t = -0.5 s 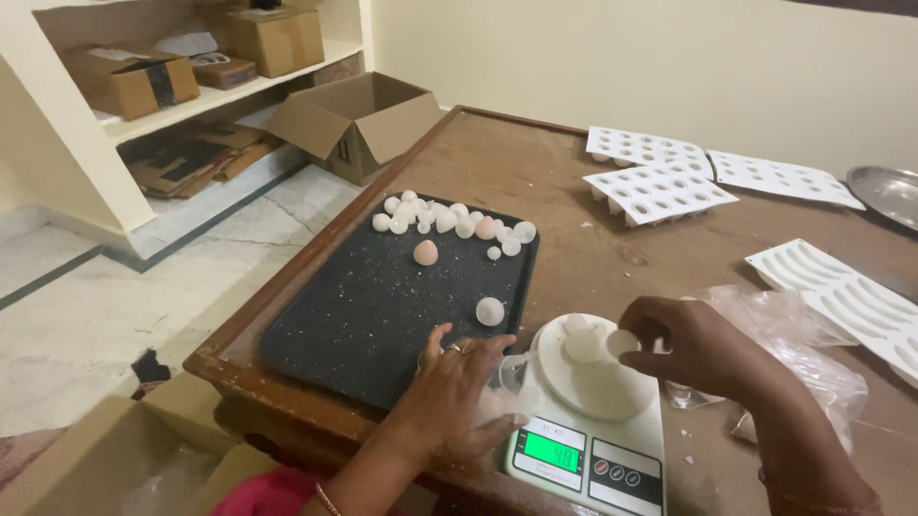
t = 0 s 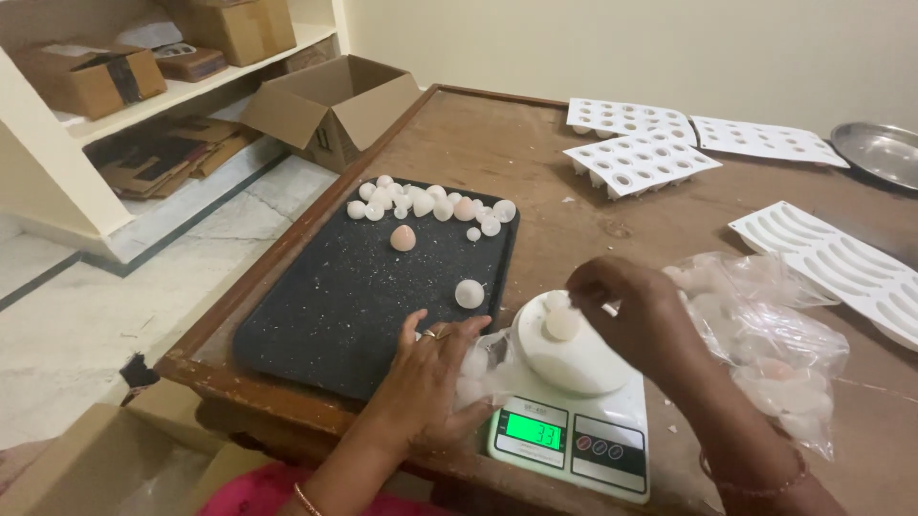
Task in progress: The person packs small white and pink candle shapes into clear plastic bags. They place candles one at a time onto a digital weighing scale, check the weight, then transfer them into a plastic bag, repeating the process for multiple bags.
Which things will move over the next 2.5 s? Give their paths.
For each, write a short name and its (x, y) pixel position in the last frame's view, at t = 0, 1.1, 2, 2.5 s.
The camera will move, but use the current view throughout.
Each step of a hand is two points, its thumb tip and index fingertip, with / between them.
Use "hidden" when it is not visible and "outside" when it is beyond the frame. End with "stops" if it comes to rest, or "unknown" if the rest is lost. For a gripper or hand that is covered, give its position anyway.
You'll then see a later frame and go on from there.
small white candle: (556, 302) (591, 288) hidden hidden
right hand: (574, 306)/(570, 291) (596, 303)/(581, 282) (487, 389)/(487, 365) (492, 403)/(490, 397)

